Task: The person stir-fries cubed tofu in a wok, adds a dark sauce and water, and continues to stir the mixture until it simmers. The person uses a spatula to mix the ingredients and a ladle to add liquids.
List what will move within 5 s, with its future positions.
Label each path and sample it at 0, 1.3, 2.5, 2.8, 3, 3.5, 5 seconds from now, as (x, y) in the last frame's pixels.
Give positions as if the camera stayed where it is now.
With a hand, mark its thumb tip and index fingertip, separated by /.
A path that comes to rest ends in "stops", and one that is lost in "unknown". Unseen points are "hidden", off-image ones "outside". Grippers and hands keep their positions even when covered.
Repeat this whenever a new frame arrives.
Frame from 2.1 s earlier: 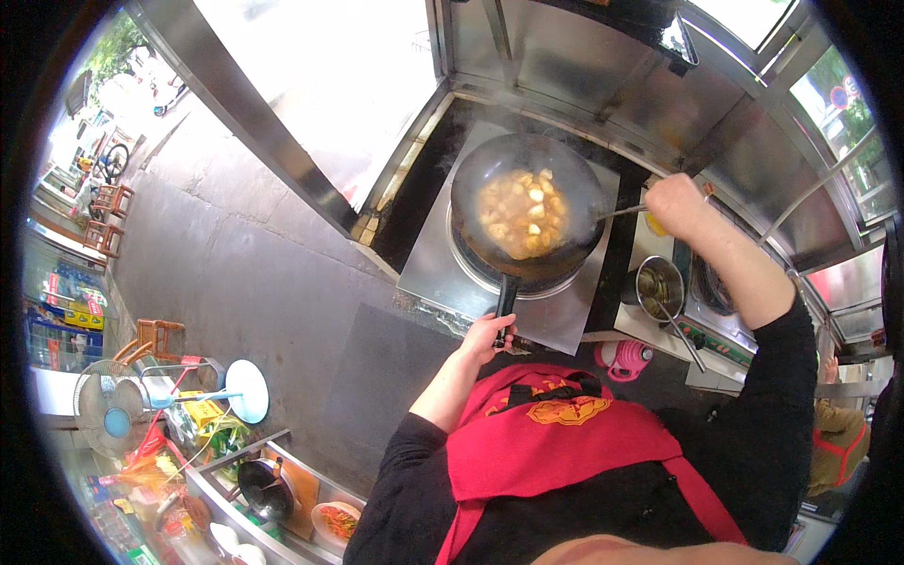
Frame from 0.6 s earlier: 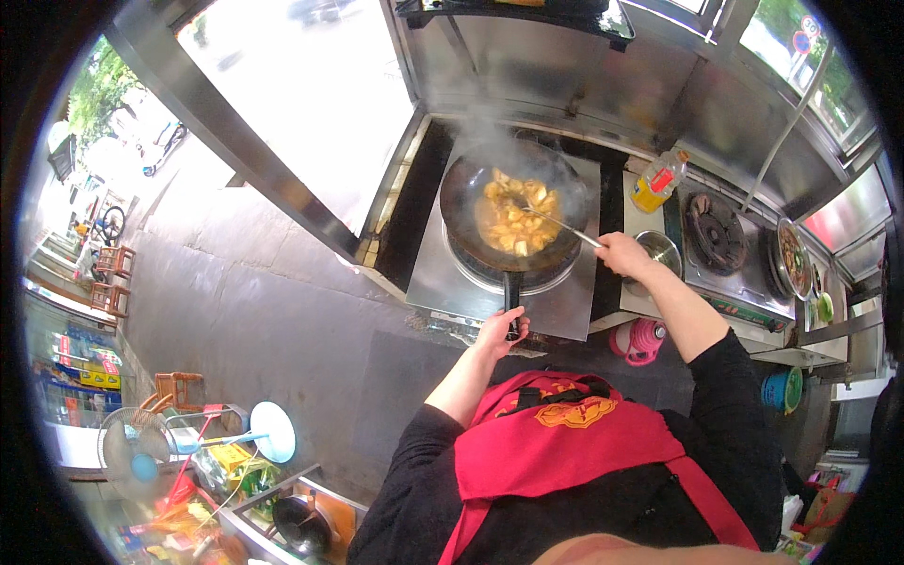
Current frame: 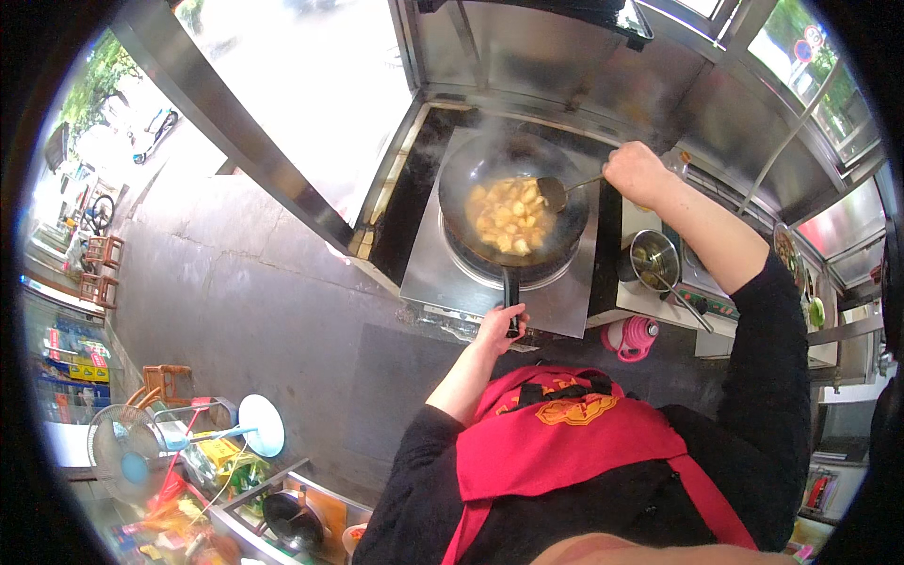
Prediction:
metal spatula with wooden grip: (576, 186) (554, 169) (546, 161) (549, 166) (543, 163) (542, 163) (526, 157)
right hand: (622, 174)/(625, 174) (572, 149)/(582, 150) (587, 140)/(590, 142) (582, 146)/(585, 147) (576, 136)/(577, 138) (573, 135)/(571, 134) (560, 147)/(563, 148)

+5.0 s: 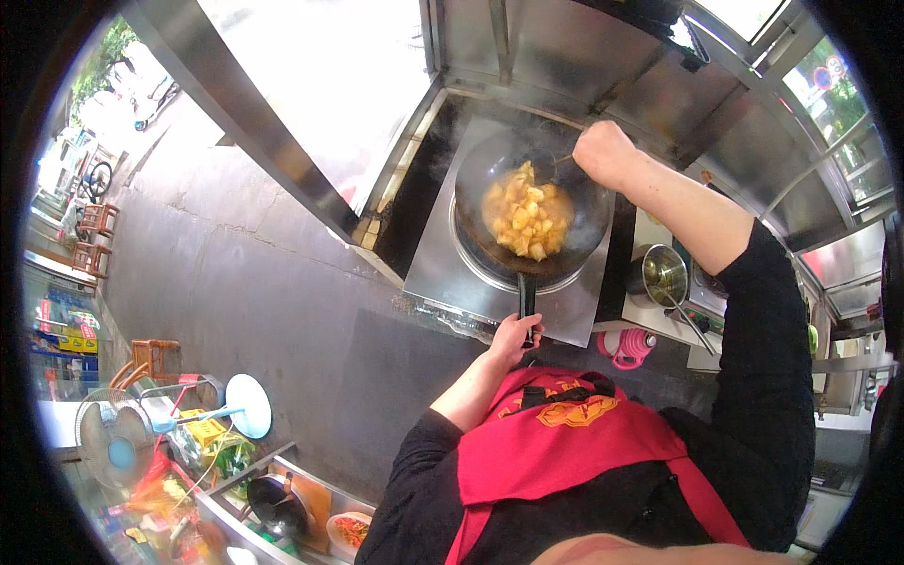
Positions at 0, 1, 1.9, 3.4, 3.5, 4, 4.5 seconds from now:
metal spatula with wooden grip: (559, 161) (590, 235) (558, 263) (562, 287) stops
pink thermos flask: (626, 346) (626, 346) (626, 346) (626, 346) (626, 346) (611, 365) (643, 400)
silver thermos stopper: (650, 340) (650, 340) hidden hidden hidden hidden (596, 393)
left hand: (538, 316)/(536, 319) (532, 310)/(532, 316) (498, 324)/(500, 324) (559, 457)/(550, 437) (558, 457)/(552, 437) (562, 450)/(558, 431) (630, 402)/(625, 387)
right hand: (595, 156)/(598, 157) (633, 239)/(632, 234) (612, 307)/(604, 282) (630, 388)/(628, 388) (629, 381)/(628, 379) (619, 357)/(623, 353) (646, 405)/(645, 406)

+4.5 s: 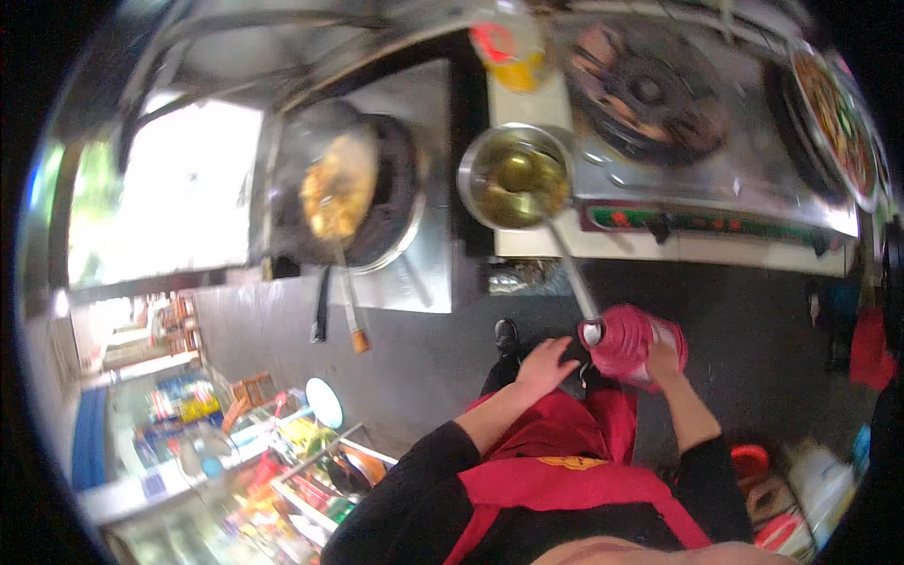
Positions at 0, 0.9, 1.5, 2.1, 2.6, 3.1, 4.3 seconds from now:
pink thermos flask: (636, 346) (393, 301) (439, 251) (434, 264) (413, 291) (475, 358) (633, 280)
silver thermos stopper: (592, 333) (189, 323) (318, 399) (289, 364) (220, 316) (234, 404) (656, 269)
left hand: (573, 366)/(567, 344) (251, 285)/(247, 264) (348, 383)/(352, 383) (324, 343)/(330, 340) (285, 286)/(280, 265) (350, 365)/(344, 335) (628, 282)/(633, 253)
right hand: (647, 349)/(650, 349) (384, 313)/(414, 314) (356, 211)/(403, 195) (364, 219)/(405, 228) (384, 278)/(416, 303) (466, 368)/(493, 370) (622, 301)/(627, 294)

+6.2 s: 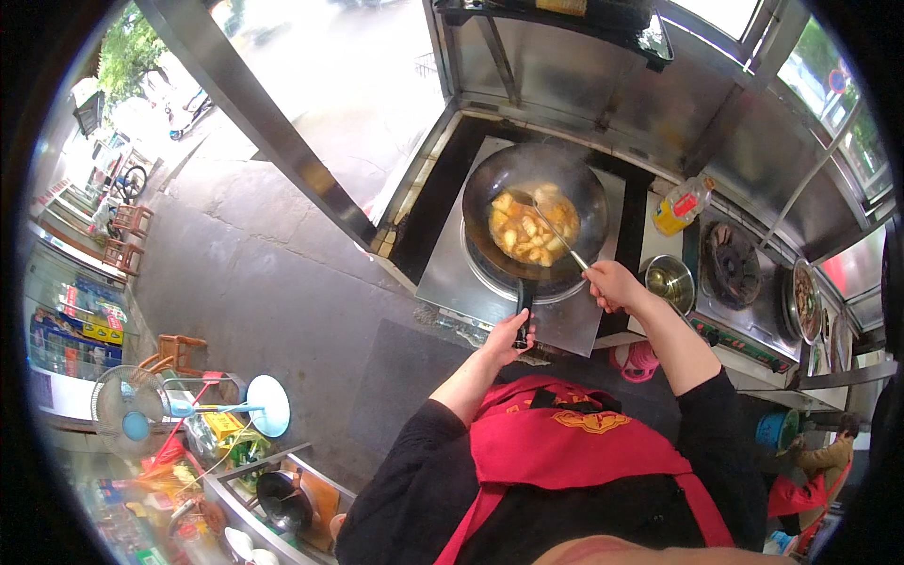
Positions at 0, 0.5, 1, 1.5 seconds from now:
metal spatula with wooden grip: (561, 237) (540, 230) (532, 219) (527, 217)
right hand: (588, 273)/(592, 285) (571, 258)/(578, 270) (574, 241)/(580, 254) (565, 253)/(574, 261)

